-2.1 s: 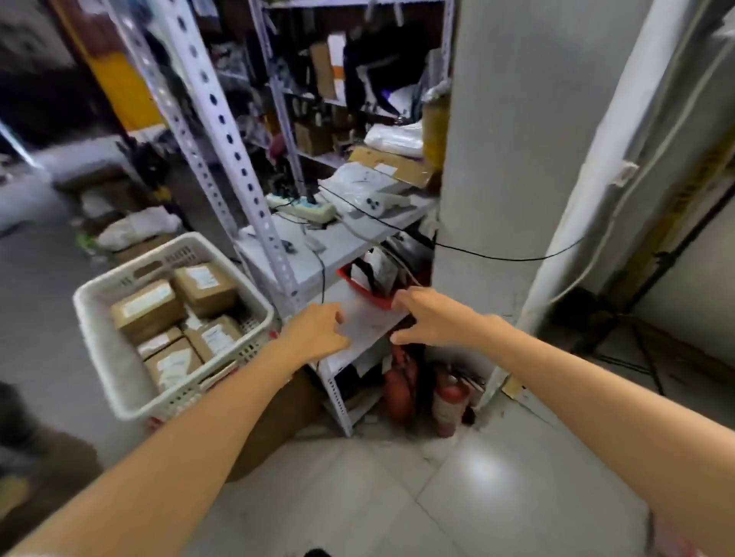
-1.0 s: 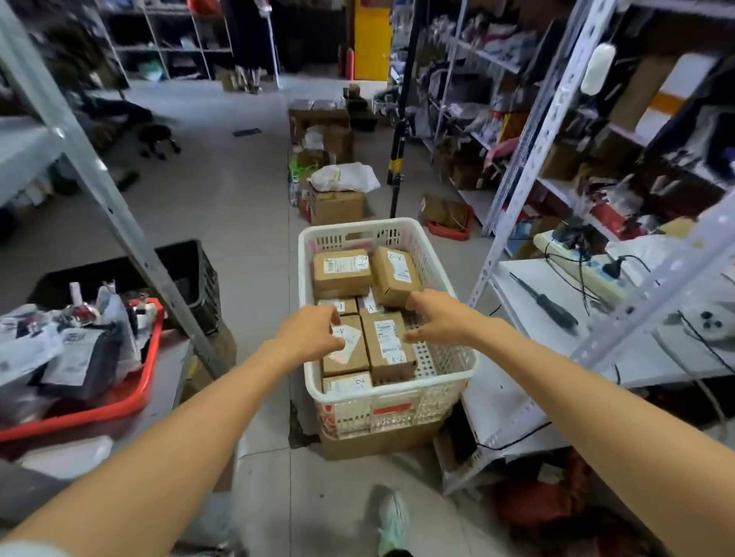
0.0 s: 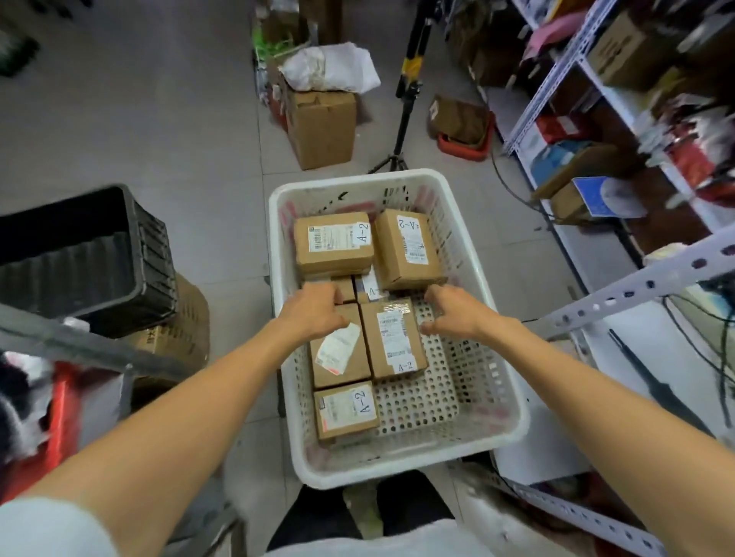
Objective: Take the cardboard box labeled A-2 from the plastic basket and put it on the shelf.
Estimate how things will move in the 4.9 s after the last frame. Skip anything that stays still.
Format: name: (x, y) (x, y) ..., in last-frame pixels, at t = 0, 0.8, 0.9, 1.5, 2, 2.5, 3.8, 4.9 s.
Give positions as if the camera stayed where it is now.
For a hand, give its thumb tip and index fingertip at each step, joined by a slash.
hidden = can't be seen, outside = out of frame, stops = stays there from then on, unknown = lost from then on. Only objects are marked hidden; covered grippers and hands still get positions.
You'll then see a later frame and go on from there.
medium cardboard box labeled A-2: (394, 338) (391, 334) (392, 334) (409, 348) (403, 321) (384, 249) outside hidden
left hand: (349, 320)/(342, 300) (377, 345)/(369, 330) (378, 344)/(370, 328) (401, 364)/(377, 334) (396, 344)/(368, 309) (371, 285)/(329, 213) outside unknown
right hand: (417, 325)/(429, 305) (394, 332)/(413, 320) (390, 331)/(412, 324) (413, 350)/(423, 340) (405, 323)/(421, 307) (386, 285)/(427, 213) outside unknown

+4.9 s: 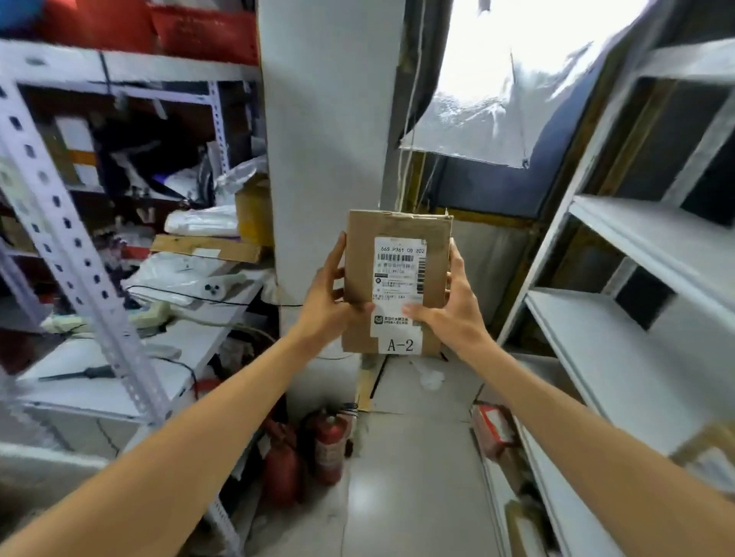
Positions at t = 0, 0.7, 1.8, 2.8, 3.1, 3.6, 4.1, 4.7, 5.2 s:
medium cardboard box labeled A-2: (396, 283) (618, 303) (631, 355) (666, 372) (677, 371) (677, 371) hidden hidden hidden
left hand: (377, 308)/(346, 236) (583, 317)/(586, 251) (610, 355)/(626, 332) (637, 369)/(651, 350) (594, 318)/(609, 309) (471, 292)/(470, 279) (302, 359)/(294, 349) outside outside
right hand: (402, 306)/(449, 239) (614, 326)/(697, 290) (619, 367)/(710, 363) (681, 391)/(705, 376) (612, 329)/(622, 321) (489, 295)/(490, 278) (328, 346)/(319, 325) outside outside

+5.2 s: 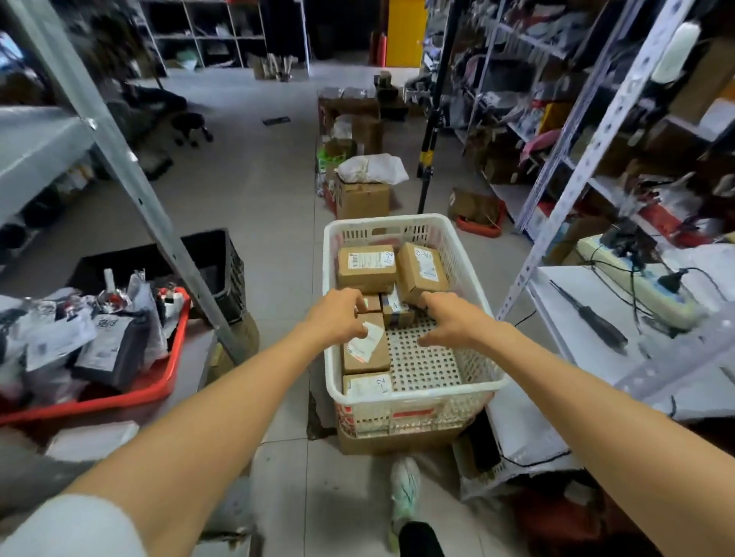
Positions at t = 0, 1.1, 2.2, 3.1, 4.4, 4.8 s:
small cardboard box labeled A-2: (367, 386) (367, 386) (372, 327) (376, 290) (470, 321) outside
left hand: (370, 332)/(366, 307) (377, 356)/(372, 348) (364, 337)/(352, 329) (375, 308)/(350, 293) (457, 350)/(408, 247) outside/(689, 434)
right hand: (419, 339)/(421, 312) (385, 398)/(377, 375) (365, 351)/(391, 329) (390, 307)/(392, 283) (507, 358)/(526, 315) outside

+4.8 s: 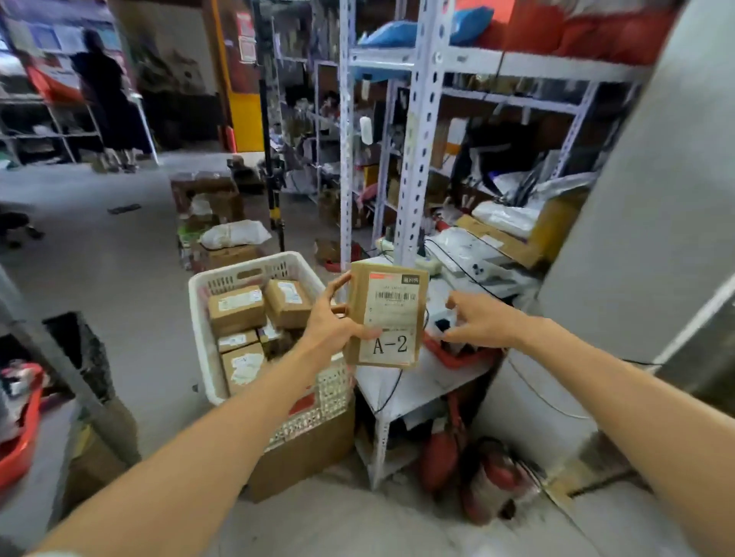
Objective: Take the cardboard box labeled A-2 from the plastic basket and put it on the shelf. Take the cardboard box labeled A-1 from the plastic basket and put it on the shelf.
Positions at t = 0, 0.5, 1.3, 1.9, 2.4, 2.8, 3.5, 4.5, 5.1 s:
small cardboard box labeled A-2: (387, 315) (700, 324) outside outside outside outside outside outside hidden
left hand: (380, 337)/(357, 279) (658, 351)/(644, 281) outside outside outside outside outside (730, 389)/(727, 364) (390, 321)/(383, 302)
right hand: (440, 334)/(449, 315) (729, 405)/outside outside outside outside outside outside outside (431, 326)/(429, 304)

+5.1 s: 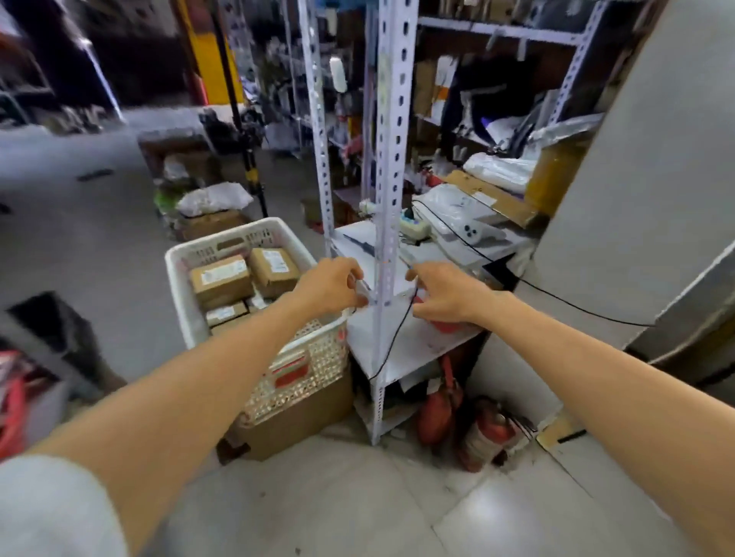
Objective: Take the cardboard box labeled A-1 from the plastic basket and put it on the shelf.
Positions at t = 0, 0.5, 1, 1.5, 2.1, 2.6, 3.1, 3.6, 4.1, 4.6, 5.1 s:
cardboard box labeled A-1 with slanted sticker: hidden (237, 348) (237, 348) (237, 348) (237, 348) (237, 348) (240, 344) (272, 348) (272, 346) (241, 277) (198, 176)
left hand: (369, 301)/(361, 279) (243, 296)/(230, 281) (220, 264)/(204, 250) (194, 264)/(182, 254) (196, 284)/(192, 278) (230, 327)/(222, 320) (231, 343)/(219, 332) (258, 350)/(236, 343) (260, 345)/(237, 336) (230, 278)/(202, 264) (187, 182)/(151, 149)
right hand: (413, 305)/(411, 280) (278, 288)/(272, 265) (254, 250)/(244, 232) (230, 249)/(220, 234) (222, 262)/(221, 255) (250, 325)/(254, 319) (239, 345)/(250, 333) (270, 344)/(280, 326) (268, 342)/(272, 326) (240, 273)/(244, 254) (205, 182)/(207, 148)

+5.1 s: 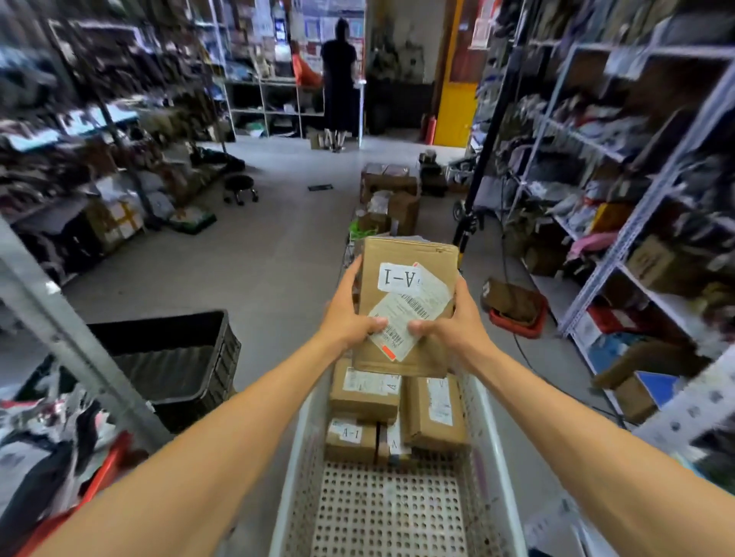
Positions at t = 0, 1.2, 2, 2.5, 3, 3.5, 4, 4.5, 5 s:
cardboard box labeled A-1 with slanted sticker: (404, 306) (426, 505) outside hidden hidden hidden hidden hidden hidden
left hand: (385, 324)/(361, 258) outside/(297, 413) unknown
right hand: (411, 333)/(435, 274) outside/(553, 449) unknown

